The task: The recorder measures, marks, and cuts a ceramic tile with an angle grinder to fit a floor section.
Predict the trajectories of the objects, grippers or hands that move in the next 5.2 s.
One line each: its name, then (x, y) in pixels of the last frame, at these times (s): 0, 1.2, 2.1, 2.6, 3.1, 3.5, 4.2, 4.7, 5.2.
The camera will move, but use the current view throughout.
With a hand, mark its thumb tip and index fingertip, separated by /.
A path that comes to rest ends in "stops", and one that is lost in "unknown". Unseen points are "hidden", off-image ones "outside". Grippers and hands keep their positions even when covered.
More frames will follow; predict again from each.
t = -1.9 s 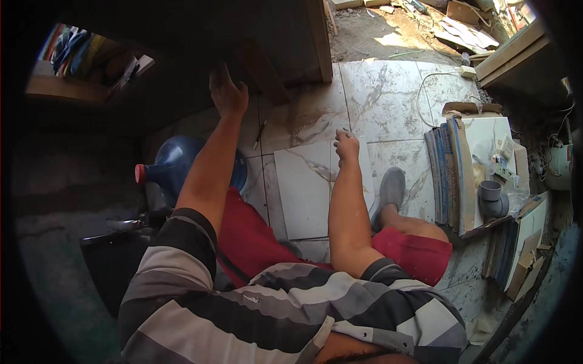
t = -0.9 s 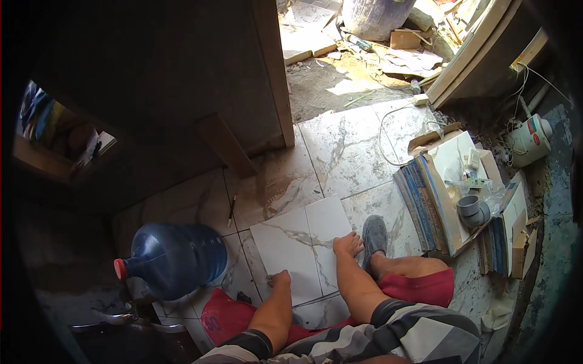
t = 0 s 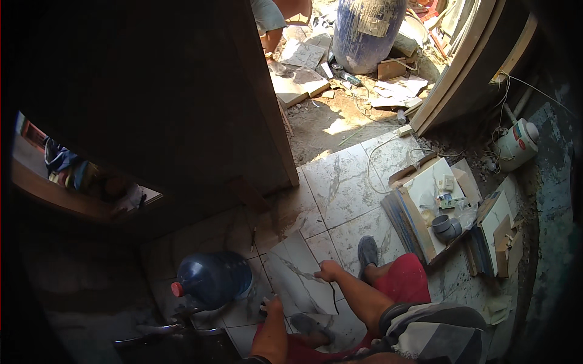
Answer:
white marble-pattern ceramic tile: (299, 276) hidden hidden hidden (477, 9) outside outside outside (320, 44)
left hand: (281, 300)/(268, 298) outside unknown

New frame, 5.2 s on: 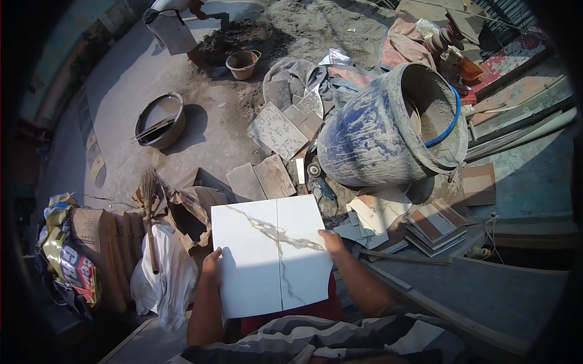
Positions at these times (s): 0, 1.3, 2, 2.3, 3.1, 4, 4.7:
white marble-pattern ceramic tile: (271, 256) (280, 245) (268, 189) (263, 187) (261, 184) (261, 182) (256, 189)
blue and grey angle grinder: (322, 184) (322, 184) (322, 184) (322, 184) (322, 184) (325, 180) (279, 180)
left hand: (220, 248)/(229, 253) (246, 249)/(252, 252) (244, 200)/(241, 201) (241, 195)/(237, 200) (246, 201)/(239, 202) (260, 220)/(262, 221) (295, 199)/(289, 190)
right hand: (317, 233)/(317, 234) (322, 232)/(324, 235) (294, 173)/(295, 173) (282, 165)/(289, 163) (284, 169)/(287, 161) (324, 191)/(332, 182) (282, 194)/(277, 183)

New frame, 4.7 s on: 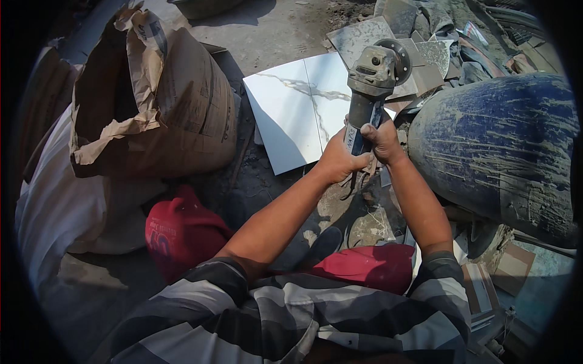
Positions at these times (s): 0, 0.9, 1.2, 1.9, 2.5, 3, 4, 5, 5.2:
blue and grey angle grinder: (366, 102) (340, 101) (334, 92) (344, 94) (338, 90) (317, 82) (295, 68) stops
left hand: (375, 159)/(365, 137) (357, 139)/(332, 127) (350, 130)/(328, 117) (360, 136)/(336, 120) (355, 130)/(344, 116) (330, 133)/(332, 120) (271, 165)/(271, 168) (264, 146)/(268, 156) (264, 145)/(268, 156)
right hand: (365, 130)/(355, 108) (347, 82)/(373, 92) (333, 79)/(350, 90) (349, 80)/(364, 98) (347, 89)/(339, 100) (308, 100)/(324, 94) (287, 89)/(302, 78) stops

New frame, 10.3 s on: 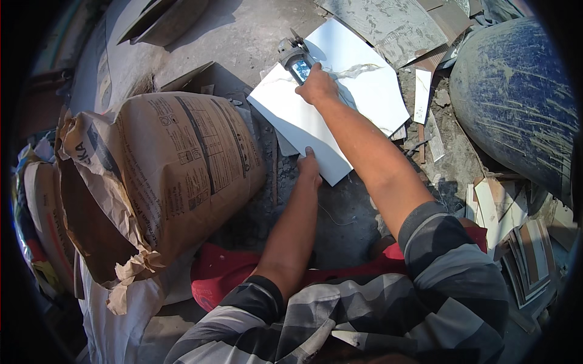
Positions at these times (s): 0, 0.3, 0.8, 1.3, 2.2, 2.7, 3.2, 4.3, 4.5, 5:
blue and grey angle grinder: (300, 67) (301, 69) (303, 70) (306, 76) (312, 82) (316, 87) (319, 91) (325, 100) (327, 102) (330, 107)
right hand: (301, 90)/(320, 69) (302, 92)/(320, 71) (305, 95)/(323, 74) (307, 99)/(326, 78) (313, 107)/(332, 85) (317, 113)/(335, 92) (320, 117)/(338, 98) (327, 126)/(344, 107) unknown

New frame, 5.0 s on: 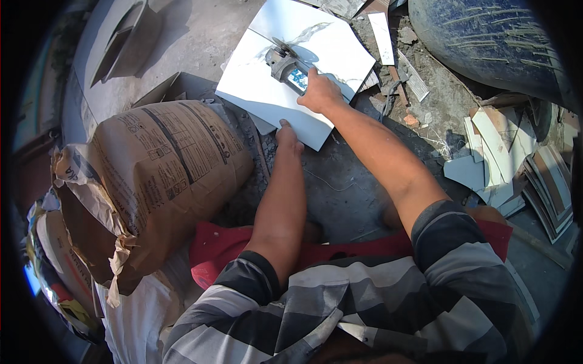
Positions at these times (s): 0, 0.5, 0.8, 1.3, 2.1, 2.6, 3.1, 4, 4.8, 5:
blue and grey angle grinder: (293, 76) (297, 78) (300, 80) (305, 85) (313, 91) (319, 96) (326, 102) (338, 114) (349, 124) (352, 127)
right hand: (304, 100)/(315, 78) (308, 103)/(319, 81) (311, 105)/(322, 82) (316, 110)/(327, 88) (323, 115)/(334, 93) (329, 121)/(339, 99) (336, 127)/(346, 104) (347, 139)/(357, 118) (357, 147)/(368, 127) (360, 151)/(371, 130)

